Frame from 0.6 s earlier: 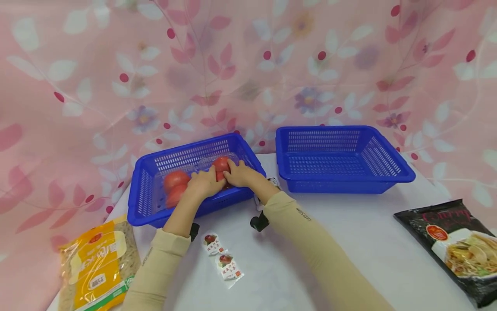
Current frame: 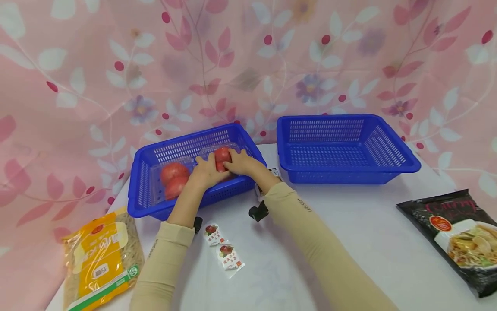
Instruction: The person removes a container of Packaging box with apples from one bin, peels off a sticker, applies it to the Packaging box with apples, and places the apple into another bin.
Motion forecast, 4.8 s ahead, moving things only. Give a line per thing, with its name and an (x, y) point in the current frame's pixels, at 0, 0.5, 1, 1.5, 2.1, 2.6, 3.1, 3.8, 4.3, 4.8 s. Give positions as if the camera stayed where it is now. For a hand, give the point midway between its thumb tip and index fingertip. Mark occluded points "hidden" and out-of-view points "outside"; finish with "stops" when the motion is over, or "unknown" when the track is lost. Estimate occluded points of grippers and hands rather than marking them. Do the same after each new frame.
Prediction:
clear plastic box of apples: (223, 161) (223, 159) (221, 150) (220, 144) (255, 149) (304, 188) (297, 229) (288, 242) (292, 244) (292, 244)
left hand: (220, 163) (220, 160) (220, 153) (221, 146) (253, 158) (292, 209) (286, 250) (276, 260) (259, 257) (216, 238)
right hand: (225, 155) (223, 155) (226, 147) (228, 139) (266, 140) (315, 181) (309, 223) (300, 235) (305, 228) (293, 234)

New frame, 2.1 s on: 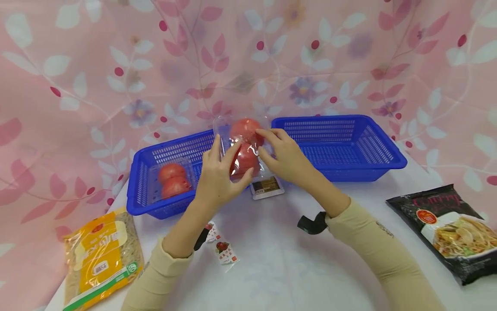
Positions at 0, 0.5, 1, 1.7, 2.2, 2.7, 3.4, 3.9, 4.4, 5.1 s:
clear plastic box of apples: (245, 147) (288, 182) (283, 220) (276, 233) stops
apple label sticker: (211, 232) (211, 232) (211, 232) (211, 232) (211, 232) (211, 232) (212, 232) (218, 219) (242, 205) (268, 211)
apple label sticker: (225, 252) (225, 252) (225, 252) (225, 252) (225, 252) (225, 252) (226, 252) (230, 246) (246, 245) (281, 243)
white sticker backing strip: (218, 243) (218, 243) (218, 243) (218, 243) (218, 243) (218, 243) (220, 243) (224, 234) (247, 214) (275, 226)
left hand: (244, 157) (281, 204) (276, 242) (268, 253) (252, 250) (211, 234) (214, 233) (221, 220) (248, 206) (274, 208)
right hand: (257, 140) (302, 177) (298, 218) (291, 229) (296, 223) (283, 228) (274, 238) (269, 237) (259, 216) (271, 200)

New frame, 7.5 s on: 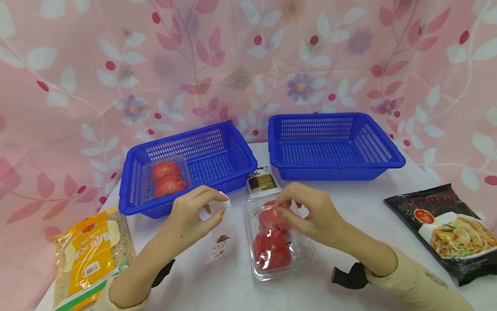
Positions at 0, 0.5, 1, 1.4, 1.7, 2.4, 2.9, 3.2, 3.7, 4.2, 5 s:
apple label sticker: (273, 206) (274, 214) (277, 216) (277, 220) (276, 223) (276, 223) (276, 222) (274, 223) (273, 223) (275, 223) (278, 220)
apple label sticker: (221, 245) (220, 269) (222, 264) (227, 262) stops
white sticker backing strip: (221, 229) (217, 249) (214, 246) (214, 244) (213, 236) stops
left hand: (222, 208) (213, 226) (208, 221) (215, 218) (241, 223) (274, 242) (272, 242) (270, 243) (269, 247) (273, 255) (283, 252)
right hand: (277, 210) (284, 204) (284, 207) (282, 211) (280, 214) (278, 213) (281, 216) (278, 223) (278, 229) (281, 230) (280, 236)

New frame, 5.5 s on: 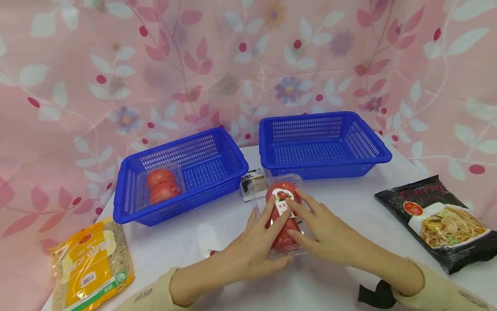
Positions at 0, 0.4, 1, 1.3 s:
clear plastic box of apples: (283, 216) (295, 176) (329, 129) (339, 133)
apple label sticker: (283, 201) (299, 164) (330, 118) (339, 120)
left hand: (290, 234) (300, 195) (332, 136) (343, 132)
right hand: (285, 216) (301, 176) (331, 124) (341, 124)

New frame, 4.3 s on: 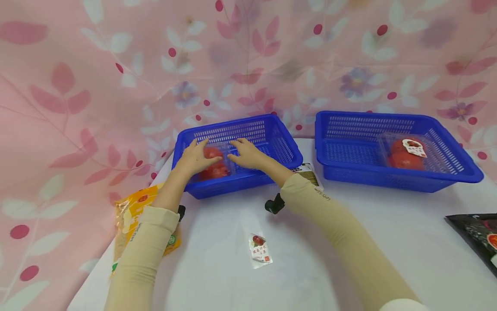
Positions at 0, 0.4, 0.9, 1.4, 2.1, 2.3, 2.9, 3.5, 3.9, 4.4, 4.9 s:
clear plastic box of apples: (213, 162) (213, 164) (218, 162) (230, 148) (292, 163) (312, 188) (332, 233) stops
apple label sticker: (259, 249) (259, 249) (259, 249) (259, 249) (259, 249) (259, 249) (259, 249) (259, 249) (259, 249) (260, 253) (278, 233)
white sticker backing strip: (256, 238) (256, 238) (256, 238) (256, 238) (256, 238) (256, 238) (256, 238) (256, 238) (256, 238) (265, 242) (279, 228)
left hand: (210, 148) (210, 153) (214, 155) (225, 142) (285, 168) (305, 199) (322, 248) (307, 245) (259, 228) (258, 236) (273, 222)
right hand: (226, 149) (216, 156) (220, 155) (232, 140) (299, 157) (321, 187) (340, 236) (338, 231) (324, 230) (311, 237) (307, 237)

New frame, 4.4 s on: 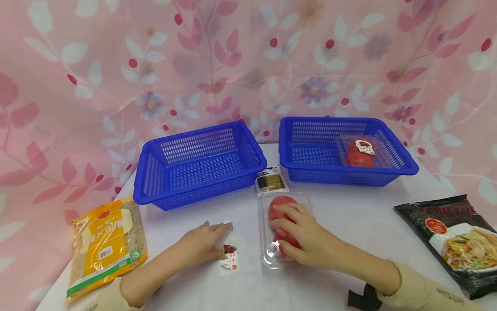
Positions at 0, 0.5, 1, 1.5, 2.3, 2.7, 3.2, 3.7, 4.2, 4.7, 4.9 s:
apple label sticker: (229, 257) (244, 236) (266, 232) (272, 236) (270, 242) (271, 239) (283, 225) (282, 214) (289, 214) (290, 218) (289, 219)
white sticker backing strip: (228, 244) (237, 228) (260, 222) (270, 224) (270, 229) (272, 225) (255, 222) (230, 236) (219, 225) stops
left hand: (226, 241) (238, 225) (262, 214) (268, 217) (263, 226) (260, 232) (246, 232) (227, 244) (237, 238) (275, 229) (279, 230)
right hand: (274, 235) (269, 235) (263, 222) (271, 224) (278, 227) (279, 225) (282, 219) (286, 208) (292, 205) (290, 209) (291, 210)

